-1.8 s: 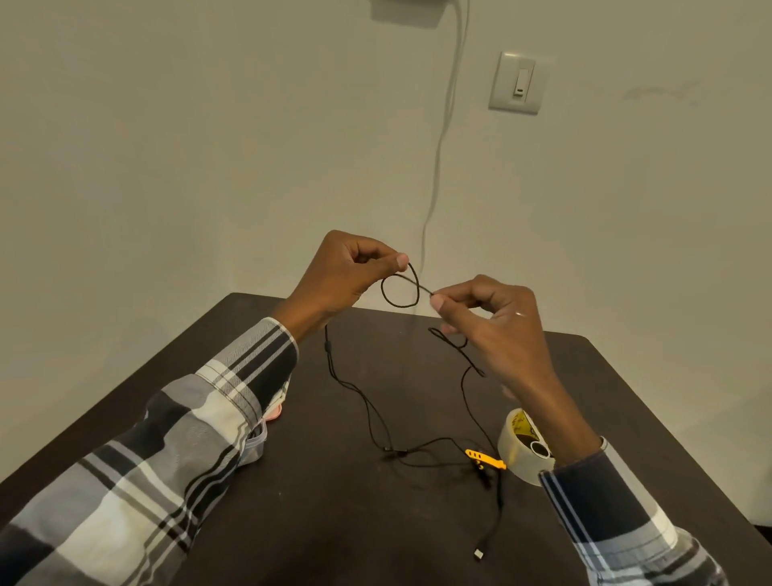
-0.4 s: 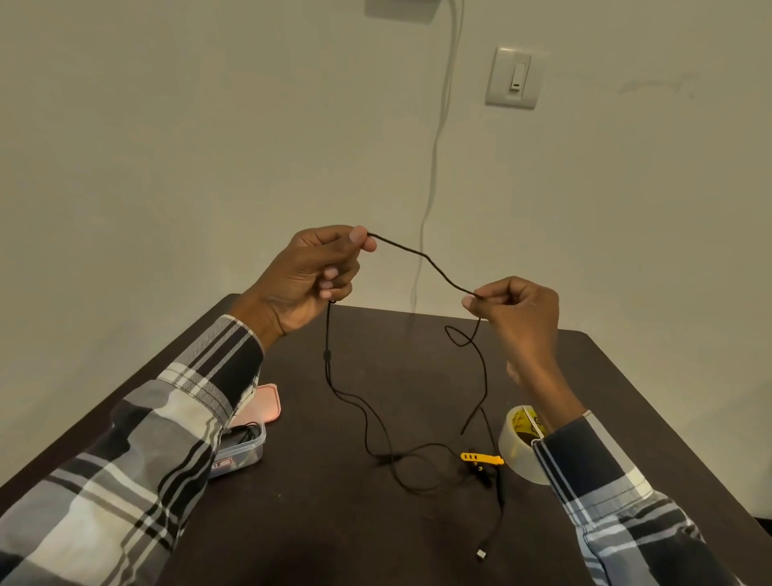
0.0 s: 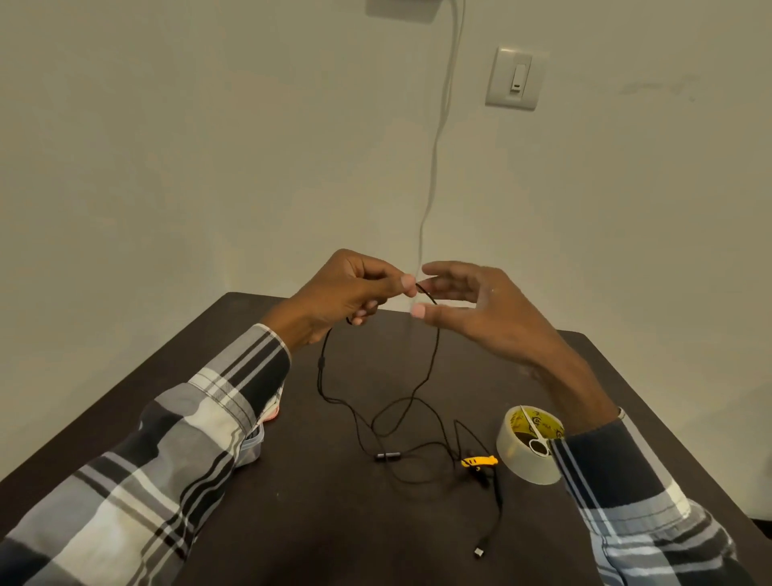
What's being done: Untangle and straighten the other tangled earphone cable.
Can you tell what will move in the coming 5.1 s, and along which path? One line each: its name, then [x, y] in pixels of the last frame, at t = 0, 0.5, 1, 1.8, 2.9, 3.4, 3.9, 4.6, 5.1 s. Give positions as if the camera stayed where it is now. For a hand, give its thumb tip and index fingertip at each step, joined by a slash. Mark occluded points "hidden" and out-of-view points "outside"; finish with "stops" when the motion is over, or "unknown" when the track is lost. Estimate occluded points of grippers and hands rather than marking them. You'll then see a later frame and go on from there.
black earphones with yellow strap: [432, 350] [430, 324] [425, 300] [435, 283] [466, 247] hidden hidden [417, 350] [401, 376]
left hand: [412, 277]/[415, 289] [401, 302]/[406, 308] [409, 301]/[412, 306] [420, 273]/[432, 268] [385, 294]/[393, 309] unknown
right hand: [410, 309]/[417, 269] [438, 266]/[438, 280] [449, 264]/[448, 277] [426, 290]/[430, 300] [546, 208]/[540, 193] unknown

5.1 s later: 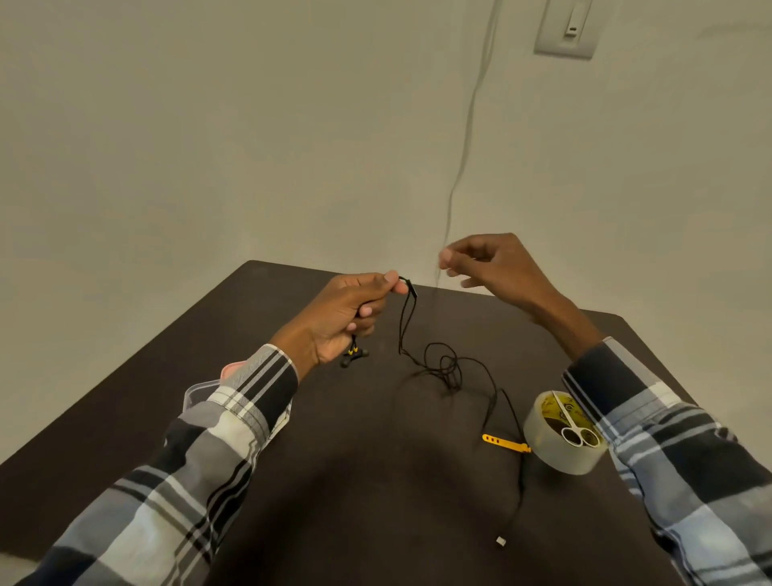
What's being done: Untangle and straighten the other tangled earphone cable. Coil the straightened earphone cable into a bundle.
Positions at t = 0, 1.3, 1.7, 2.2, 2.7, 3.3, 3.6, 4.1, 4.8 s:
black earphones with yellow strap: [428, 356] [497, 326] [494, 326] [477, 345] [438, 378] [448, 308] [456, 296] [446, 295] [407, 312]
left hand: [393, 274]/[407, 292] [443, 320]/[458, 338] [455, 278]/[453, 336] [420, 232]/[429, 290] [380, 186]/[429, 216] [439, 282]/[456, 297] [438, 294]/[456, 337] [456, 316]/[472, 367] [405, 223]/[459, 256]
right hand: [443, 252]/[441, 257] [458, 224]/[462, 232] [451, 216]/[455, 230] [459, 238]/[458, 259] [414, 327]/[395, 327] [458, 303]/[462, 324] [466, 271]/[478, 288] [457, 248]/[463, 257] [412, 305]/[397, 308]

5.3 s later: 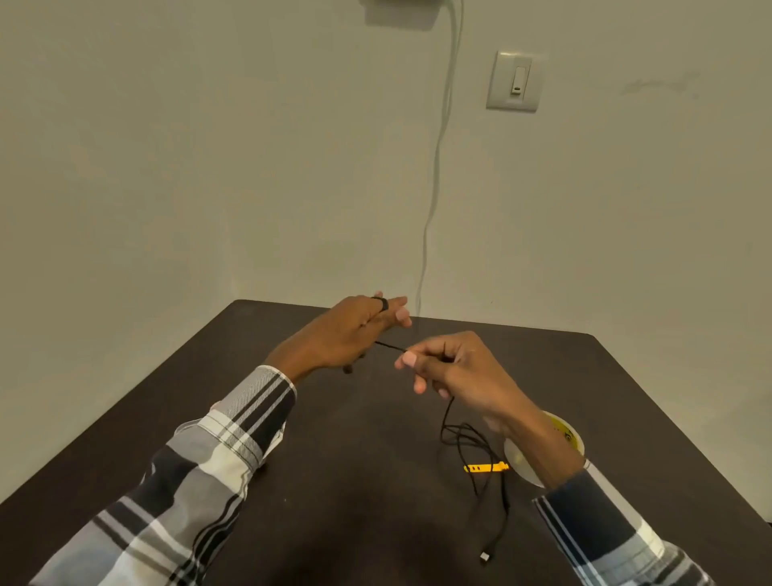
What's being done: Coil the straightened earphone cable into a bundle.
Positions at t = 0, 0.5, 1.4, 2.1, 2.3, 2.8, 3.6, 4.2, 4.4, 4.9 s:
black earphones with yellow strap: [396, 348] [424, 316] [362, 289] [385, 313] [373, 300] [394, 379] [370, 302] [386, 331] [391, 347] [388, 362]
left hand: [407, 308]/[411, 330] [393, 316]/[373, 346] [341, 202]/[340, 251] [386, 292]/[384, 319] [387, 306]/[381, 334] [414, 379]/[393, 417] [370, 242]/[383, 281] [415, 312]/[428, 331] [425, 322]/[433, 351] [412, 304]/[407, 353]
right hand: [405, 351]/[396, 365] [462, 309]/[465, 300] [428, 318]/[421, 334] [446, 340]/[435, 365] [465, 317]/[456, 344] [465, 282]/[467, 283] [426, 358]/[425, 367] [440, 341]/[433, 347] [447, 315]/[439, 324] [440, 304]/[432, 313]

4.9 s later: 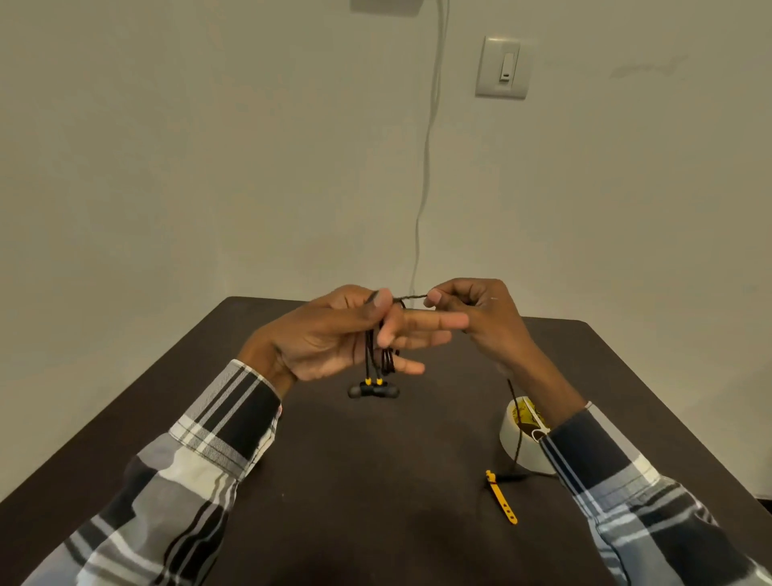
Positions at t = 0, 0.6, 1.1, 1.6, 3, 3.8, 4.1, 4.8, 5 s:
black earphones with yellow strap: [380, 353] [366, 306] [391, 362] [374, 346] [398, 403] [376, 341] [370, 337] [379, 353] [371, 354]
left hand: [402, 294]/[398, 343] [390, 263]/[393, 299] [426, 339]/[418, 378] [388, 279]/[386, 328] [423, 348]/[410, 387] [361, 281]/[370, 313] [352, 280]/[366, 310] [387, 304]/[400, 323] [376, 300]/[393, 318]
right hand: [432, 294]/[424, 304] [390, 364]/[384, 374] [429, 325]/[425, 344] [436, 298]/[431, 307] [422, 328]/[417, 332] [410, 341]/[382, 366] [393, 391]/[386, 378] [420, 373]/[409, 371] [400, 384]/[391, 382]

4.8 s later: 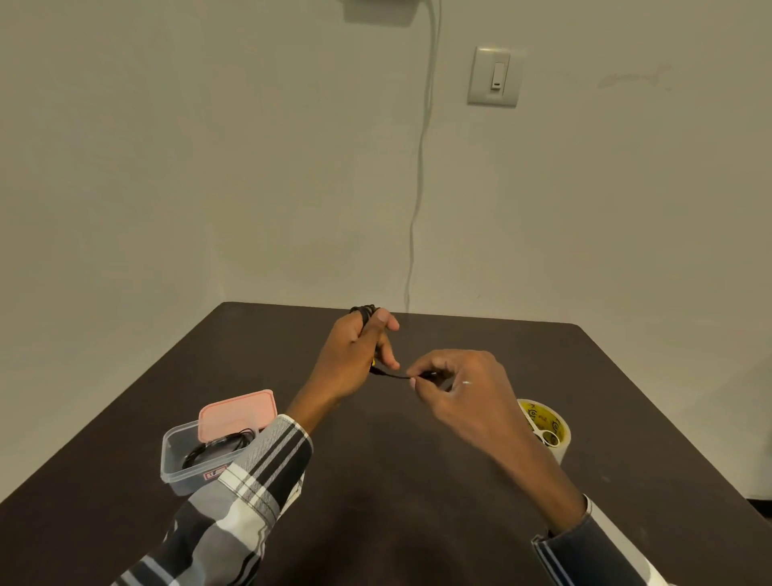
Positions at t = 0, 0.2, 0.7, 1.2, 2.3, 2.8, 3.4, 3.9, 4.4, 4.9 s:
black earphones with yellow strap: [374, 356] [366, 357] [397, 375] [412, 397] [407, 392] [410, 383] stops
left hand: [382, 308]/[395, 326] [371, 304]/[388, 322] [399, 313]/[409, 376] [425, 334]/[403, 392] [425, 335]/[402, 381] [429, 359]/[420, 379] [415, 348]/[420, 366] [411, 346]/[424, 365] [409, 341]/[417, 355] [398, 343]/[408, 357]
right hand: [415, 376]/[404, 374] [395, 387]/[386, 385] [407, 354]/[402, 351] [414, 356]/[416, 357] [422, 368]/[401, 378] [424, 364]/[414, 377] [428, 366]/[414, 377] [432, 381]/[420, 379] [437, 375]/[411, 362] [426, 373]/[431, 360]

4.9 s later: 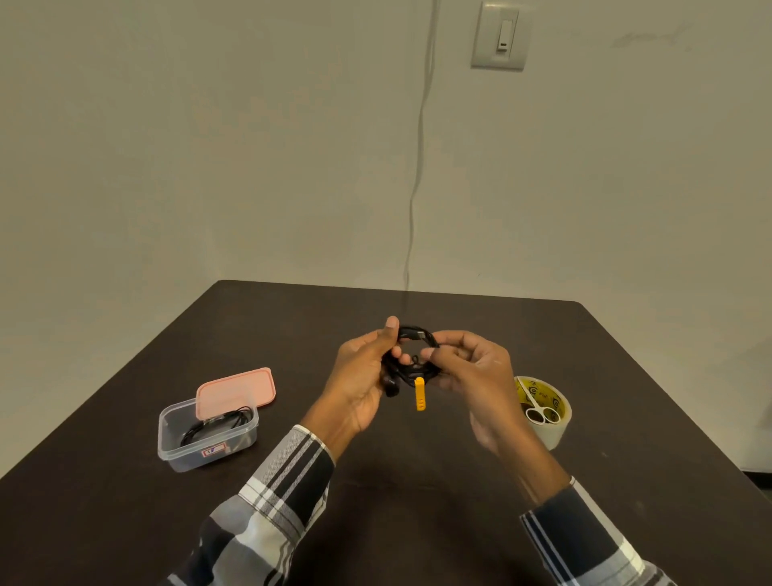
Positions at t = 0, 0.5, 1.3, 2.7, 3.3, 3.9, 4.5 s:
black earphones with yellow strap: [411, 359] [401, 418] [400, 428] [406, 371] [403, 364] [396, 364] [394, 359]
left hand: [398, 320]/[408, 334] [394, 390]/[392, 415] [391, 398]/[393, 405] [401, 363]/[407, 357] [395, 342]/[403, 341] [390, 330]/[400, 331] [387, 328]/[399, 320]
right hand: [427, 351]/[432, 337] [415, 411]/[418, 418] [409, 413]/[418, 411] [421, 355]/[412, 344] [402, 378]/[398, 359] [399, 365]/[397, 373] [403, 387]/[394, 367]

